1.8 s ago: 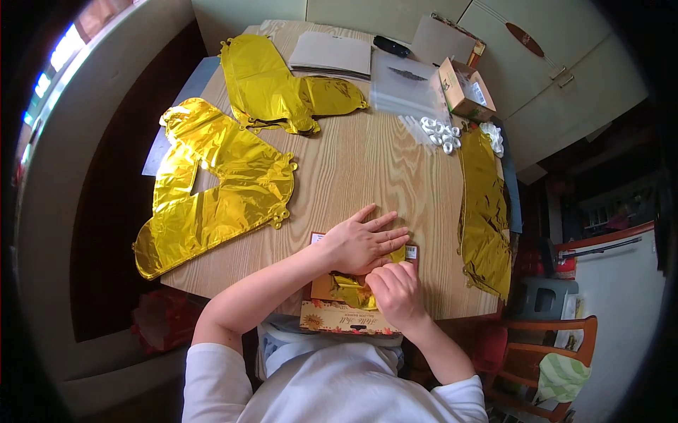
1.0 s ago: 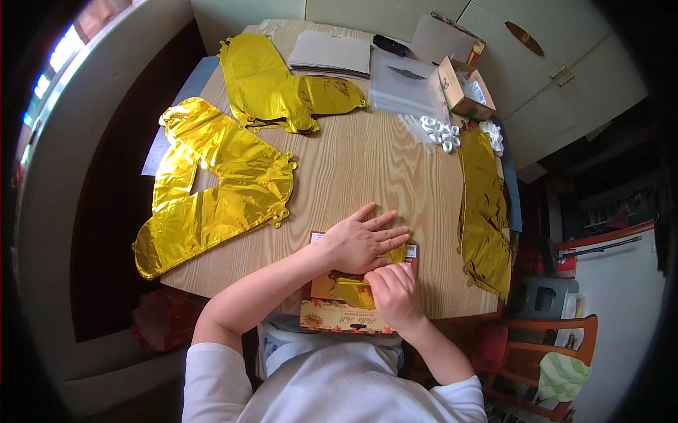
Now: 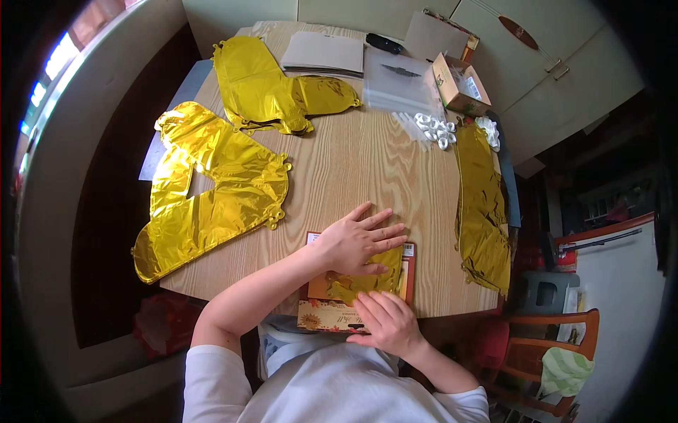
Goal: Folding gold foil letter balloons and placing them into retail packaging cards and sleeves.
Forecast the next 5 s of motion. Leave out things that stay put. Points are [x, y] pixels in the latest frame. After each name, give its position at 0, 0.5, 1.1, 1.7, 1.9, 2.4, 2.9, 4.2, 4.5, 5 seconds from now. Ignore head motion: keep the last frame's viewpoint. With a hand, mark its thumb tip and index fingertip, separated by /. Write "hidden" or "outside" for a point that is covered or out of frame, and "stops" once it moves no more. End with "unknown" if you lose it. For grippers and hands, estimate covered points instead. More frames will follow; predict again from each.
FALL printed packaging card: [356, 284] [356, 284] [356, 284] [356, 284] [356, 284] [356, 284] [356, 284] [357, 282] [365, 287] [484, 278]
left hand: [384, 268]/[405, 237] [381, 273]/[406, 251] [372, 288]/[396, 255] [373, 288]/[377, 236] [363, 291]/[356, 232] [349, 272]/[352, 233] [350, 274]/[350, 234] [376, 270]/[396, 241] stops
right hand: [351, 333]/[360, 303] [360, 322]/[359, 310] [360, 318]/[370, 293] [369, 303]/[374, 283] [368, 303]/[375, 282] [370, 263]/[377, 254] [368, 270]/[386, 241] [363, 330]/[365, 317] [373, 332]/[371, 325] [501, 313]/[501, 312]

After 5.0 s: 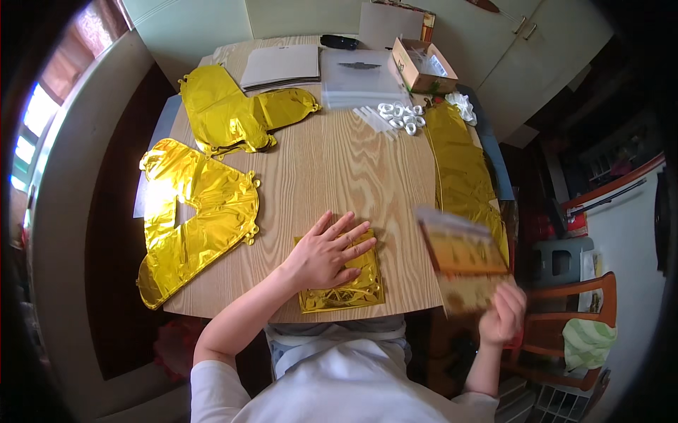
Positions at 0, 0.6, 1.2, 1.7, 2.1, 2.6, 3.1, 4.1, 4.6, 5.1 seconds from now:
folded gold foil balloons: [339, 273] [338, 271] [344, 272] [338, 273] [330, 296] [332, 296] stops
FALL printed packaging card: [467, 262] [425, 216] stops
left hand: [359, 270]/[375, 238] [358, 269]/[356, 232] [357, 274]/[344, 229] [340, 288]/[315, 241] [329, 322]/[338, 293] [334, 322]/[341, 294] [336, 327]/[344, 298] stops
right hand: [495, 296]/[494, 295] [393, 274]/[393, 252] [359, 262]/[360, 229] [357, 265]/[358, 230] [361, 286]/[355, 257] [322, 290]/[297, 268] [319, 279]/[295, 262] [321, 286]/[293, 267] [360, 271]/[306, 268] [380, 253]/[306, 270]

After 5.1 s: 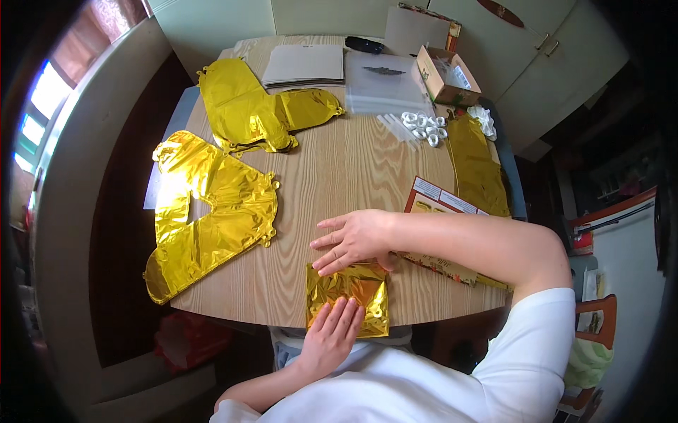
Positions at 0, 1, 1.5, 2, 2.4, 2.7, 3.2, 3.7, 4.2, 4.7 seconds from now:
folded gold foil balloons: [347, 298] [246, 277] [276, 265] [346, 254] [348, 252] [347, 253] [349, 253] [347, 253] [346, 254] [334, 299]
FALL printed packaging card: [444, 224] [390, 290] [358, 247] [352, 254] [352, 254] [352, 254] [352, 254] [352, 254] [352, 254] [339, 294]
left hand: [349, 331]/[359, 308] [214, 289]/[231, 271] [243, 269]/[261, 254] [317, 246]/[330, 245] [320, 247]/[326, 243] [325, 262]/[317, 221] [336, 291]/[336, 229] [327, 295]/[334, 224] [319, 297]/[328, 222] [305, 347]/[297, 340]
right hand: [395, 262]/[320, 275] [397, 334]/[392, 323] [400, 247]/[401, 220] [373, 263]/[381, 223] [360, 272]/[368, 221] [359, 273]/[368, 222] [359, 285]/[369, 223] [365, 294]/[371, 222] [368, 297]/[371, 222] [375, 325]/[344, 262]

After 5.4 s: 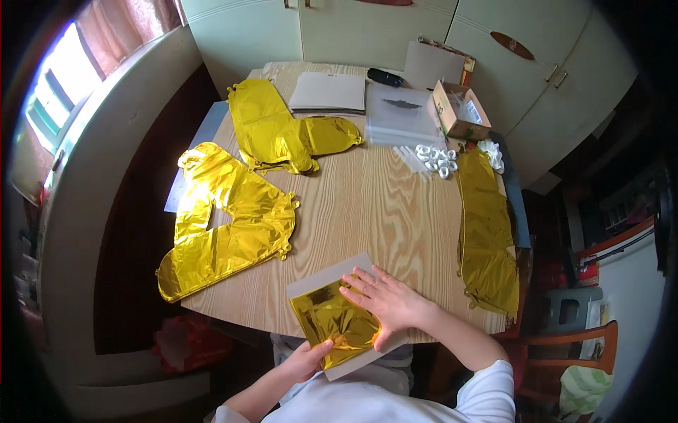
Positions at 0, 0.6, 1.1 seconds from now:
folded gold foil balloons: [338, 320] [313, 294] [310, 282]
FALL printed packaging card: [344, 316] [321, 289] [318, 277]
left hand: [330, 340]/[339, 336] [307, 326]/[309, 308] [311, 308]/[309, 308]
right hand: [377, 347]/[345, 288] [393, 127]/[400, 110] [391, 128]/[398, 112]

